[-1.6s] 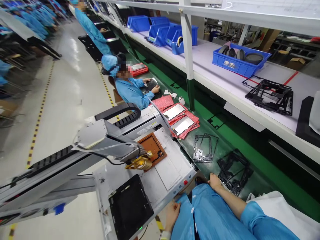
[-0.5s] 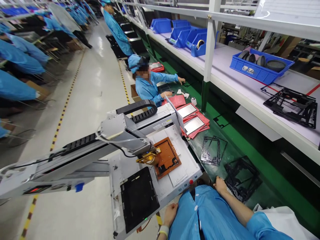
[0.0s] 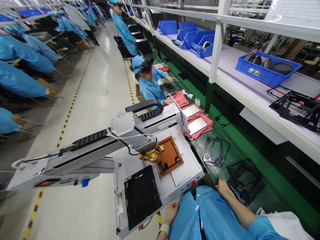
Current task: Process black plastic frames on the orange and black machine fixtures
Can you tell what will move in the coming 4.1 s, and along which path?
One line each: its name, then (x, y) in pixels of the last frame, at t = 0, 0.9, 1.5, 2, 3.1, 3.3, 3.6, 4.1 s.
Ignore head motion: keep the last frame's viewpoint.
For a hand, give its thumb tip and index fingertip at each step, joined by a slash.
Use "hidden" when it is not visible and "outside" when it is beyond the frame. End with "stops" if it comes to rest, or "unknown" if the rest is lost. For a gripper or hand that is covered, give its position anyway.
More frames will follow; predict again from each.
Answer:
black plastic frame: (169, 156) (169, 156) (169, 156) (169, 156) (169, 156) (169, 156) (170, 167) (170, 152)
orange hinged fixture lid: (169, 155) (169, 155) (169, 155) (169, 155) (158, 162) (154, 163) (155, 164) hidden
left hand: (180, 202)/(176, 210) (179, 202)/(175, 210) (180, 201)/(175, 210) (185, 182)/(185, 190) (182, 166)/(182, 173) (179, 167)/(179, 174) (176, 168)/(176, 177) unknown

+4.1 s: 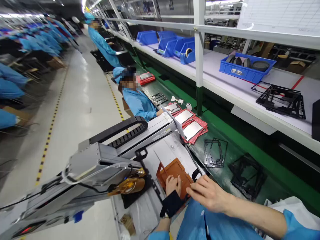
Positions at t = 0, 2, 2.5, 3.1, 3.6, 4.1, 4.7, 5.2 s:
black plastic frame: (169, 172) (195, 154) (232, 154) (247, 173) stops
black plastic frame: (214, 153) (214, 153) (214, 153) (213, 153) (201, 157) (176, 180) (178, 177) (176, 181)
orange hinged fixture lid: hidden hidden (166, 177) (167, 179) (165, 181) (162, 181) (166, 181) (169, 182)
right hand: (193, 194)/(187, 191) (199, 188)/(198, 182) (225, 154)/(226, 155) (214, 166)/(213, 164) (202, 174)/(201, 172) (187, 193)/(187, 193) (191, 195)/(186, 190) (193, 197)/(185, 195)

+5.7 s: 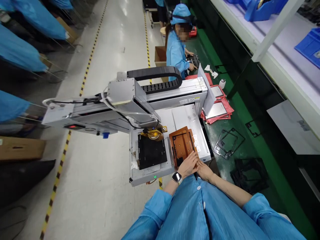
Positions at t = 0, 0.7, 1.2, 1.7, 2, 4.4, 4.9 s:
left hand: (198, 166)/(200, 160) (198, 163)/(201, 162) (194, 179)/(194, 180) (187, 181)/(184, 182) (176, 183)/(174, 185) (164, 188)/(166, 189) (166, 187)/(168, 188)
right hand: (197, 172)/(193, 166) (224, 180)/(221, 172) (222, 178)/(221, 168) (220, 176)/(221, 167) (218, 176)/(223, 167) (214, 173)/(221, 168) (216, 173)/(223, 167)

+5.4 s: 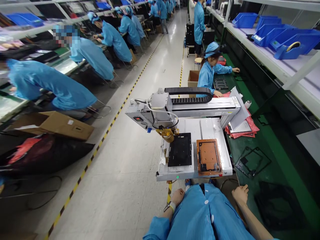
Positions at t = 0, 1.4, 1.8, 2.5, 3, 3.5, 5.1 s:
black plastic frame: (180, 149) (180, 149) (180, 149) (178, 159) (168, 166) (188, 171) (280, 185)
black hinged fixture lid: (180, 149) (177, 161) (178, 159) (159, 160) hidden hidden hidden
left hand: (183, 193)/(184, 194) (192, 158)/(189, 159) (188, 157)/(188, 159) (154, 157)/(153, 160) unknown
right hand: (236, 192)/(243, 187) (237, 187)/(238, 183) (206, 173)/(205, 175) (181, 174)/(181, 175) (185, 196)/(178, 192) (201, 208)/(188, 201) (282, 177)/(282, 177)

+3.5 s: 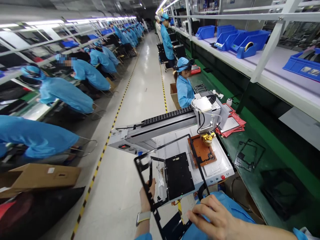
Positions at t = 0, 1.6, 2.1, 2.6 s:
black plastic frame: (173, 190) (278, 167) (281, 186) (281, 186)
black plastic frame: (247, 156) (247, 156) (247, 156) (239, 154)
right hand: (200, 223)/(183, 221) (277, 160)/(277, 160) (246, 167)/(248, 166) (238, 167)/(235, 165)

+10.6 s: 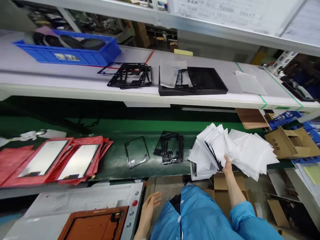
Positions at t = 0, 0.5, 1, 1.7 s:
orange hinged fixture lid: (95, 225) (95, 225) outside outside
stack of white sleeves with black frames: hidden hidden (178, 165) (169, 165)
left hand: (156, 193)/(158, 193) (134, 208)/(138, 206) (102, 206)/(107, 202) outside

